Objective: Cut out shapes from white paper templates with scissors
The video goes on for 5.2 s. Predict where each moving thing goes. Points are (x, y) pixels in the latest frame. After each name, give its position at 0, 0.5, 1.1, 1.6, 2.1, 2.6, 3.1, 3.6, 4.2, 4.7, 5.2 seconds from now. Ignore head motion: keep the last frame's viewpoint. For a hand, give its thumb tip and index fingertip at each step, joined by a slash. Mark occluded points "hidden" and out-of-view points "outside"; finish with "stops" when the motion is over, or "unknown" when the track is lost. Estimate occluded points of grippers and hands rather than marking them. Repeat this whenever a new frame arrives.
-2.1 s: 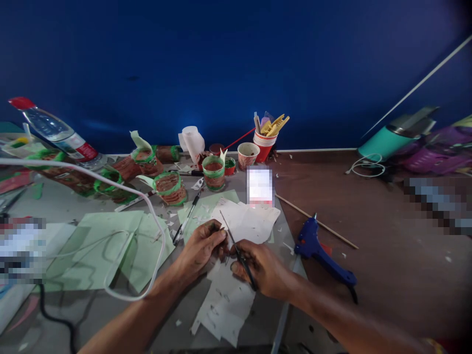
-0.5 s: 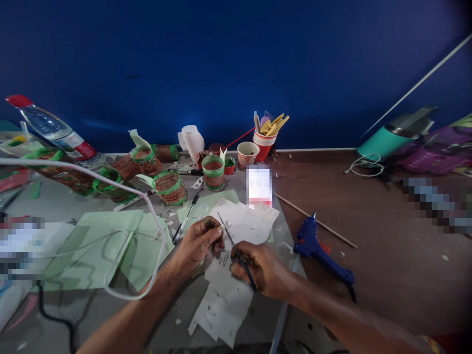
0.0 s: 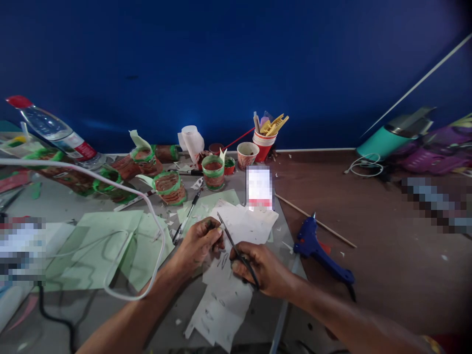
small white paper cutout: (221, 227) (221, 228) (217, 226) (219, 225) (221, 225) (220, 227) (220, 228) (216, 228) (213, 223) (210, 219) hidden
left hand: (224, 229)/(220, 236) (222, 230)/(219, 235) (221, 227)/(218, 231) (222, 229)/(221, 239) (223, 228)/(221, 231) (222, 231)/(220, 237) (223, 232)/(221, 240) (222, 229)/(216, 231) (217, 224)/(210, 223) (214, 219)/(210, 215) (208, 225)/(214, 222)
right hand: (229, 270)/(236, 268) (232, 271)/(235, 268) (240, 262)/(237, 259) (229, 271)/(235, 265) (231, 270)/(236, 265) (231, 269)/(234, 266) (232, 271)/(235, 268) (232, 261)/(237, 258) (231, 263)/(237, 259) (233, 262)/(237, 258) (235, 261)/(239, 255)

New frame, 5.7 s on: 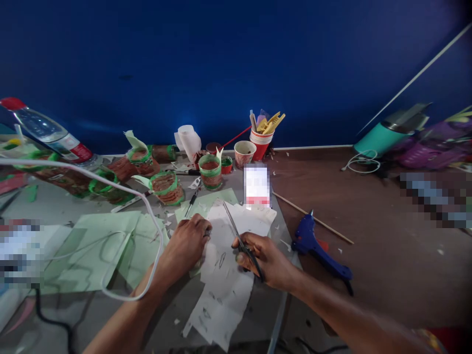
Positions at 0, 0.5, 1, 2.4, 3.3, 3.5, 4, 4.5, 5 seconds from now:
black-handled scissors: (241, 243) (241, 244) (238, 248) (233, 252) stops
left hand: (206, 236)/(210, 231) (208, 230)/(210, 228) (213, 222)/(210, 223) (220, 230)/(218, 233) (218, 230)/(217, 231) (217, 228)/(213, 227) (212, 226)/(210, 222) (216, 228)/(208, 218) (220, 228)/(218, 233)
right hand: (232, 260)/(236, 253) (231, 259)/(234, 253) (231, 268)/(233, 259) (230, 270)/(239, 267) (229, 269)/(237, 267) (230, 268)/(232, 264) (229, 272)/(231, 265) (228, 272)/(232, 267) (229, 268)/(237, 267)

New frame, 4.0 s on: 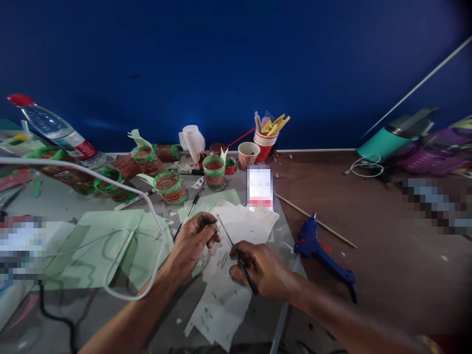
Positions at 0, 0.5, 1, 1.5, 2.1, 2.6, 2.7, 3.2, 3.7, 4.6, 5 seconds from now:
left hand: (217, 226)/(214, 222) (220, 228)/(213, 218) (224, 228)/(222, 233) (226, 229)/(223, 240) (222, 228)/(216, 228) (219, 224)/(218, 220) (220, 225)/(217, 217) (224, 231)/(217, 213) (224, 231)/(217, 213) (222, 224)/(212, 212) (225, 225)/(218, 222)

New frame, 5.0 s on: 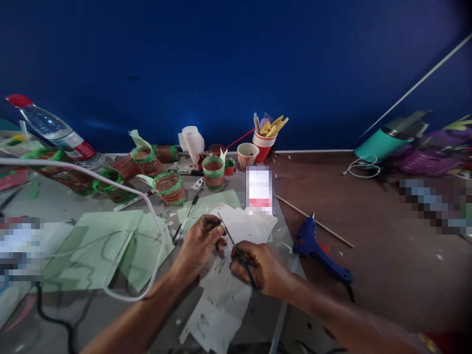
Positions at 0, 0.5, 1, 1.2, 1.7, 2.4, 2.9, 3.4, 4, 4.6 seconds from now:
left hand: (224, 225)/(218, 222) (226, 228)/(225, 234) (222, 224)/(217, 234) (221, 222)/(215, 232) (223, 228)/(221, 232) (222, 227)/(218, 224) (223, 226)/(213, 215) (223, 228)/(213, 216) (229, 229)/(225, 235) (226, 229)/(225, 238)

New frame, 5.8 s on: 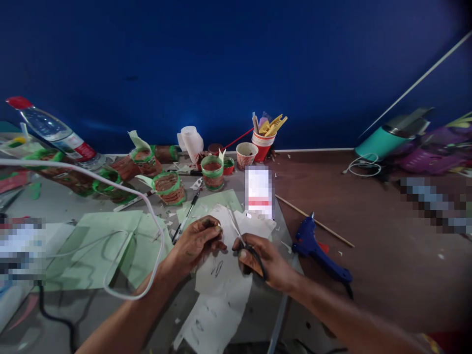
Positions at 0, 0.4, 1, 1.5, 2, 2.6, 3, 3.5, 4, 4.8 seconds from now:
black-handled scissors: (244, 243) (244, 240) (240, 245) (239, 242) (239, 243) (239, 242) (261, 229) (270, 223) (274, 215) (290, 207)
left hand: (222, 228)/(219, 230) (236, 264)/(239, 266) (151, 327)/(149, 339) (147, 235)/(148, 237) (150, 229)/(149, 236) (182, 246)/(188, 246) (211, 239)/(215, 235) (206, 230)/(209, 220) (215, 231)/(213, 216) (284, 271)/(287, 264)
right hand: (238, 255)/(238, 255) (242, 252)/(241, 257) (235, 250)/(234, 252) (234, 251)/(235, 253) (234, 252)/(234, 252) (235, 253)/(235, 252) (260, 237)/(251, 234) (268, 229)/(258, 226) (274, 223)/(263, 221) (287, 213)/(277, 213)

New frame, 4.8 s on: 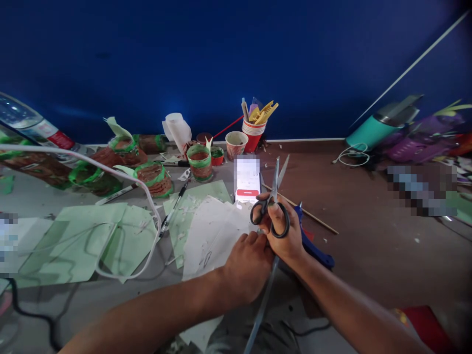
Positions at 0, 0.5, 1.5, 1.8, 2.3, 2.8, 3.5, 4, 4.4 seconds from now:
black-handled scissors: (274, 196) (271, 197) (229, 229) (227, 231) (225, 233) (223, 233) stops
left hand: (269, 259)/(272, 252) (260, 261)/(265, 257) (207, 212)/(204, 208) (207, 213)/(203, 214) (210, 216)/(208, 207) (208, 214)/(201, 213) (208, 214)/(202, 217) (209, 214)/(201, 215) (209, 216)/(202, 210)
right hand: (270, 202)/(261, 202) (268, 203)/(259, 201) (220, 244)/(223, 237) (220, 248)/(222, 241) (221, 249)/(220, 244) (221, 249)/(222, 246) stops

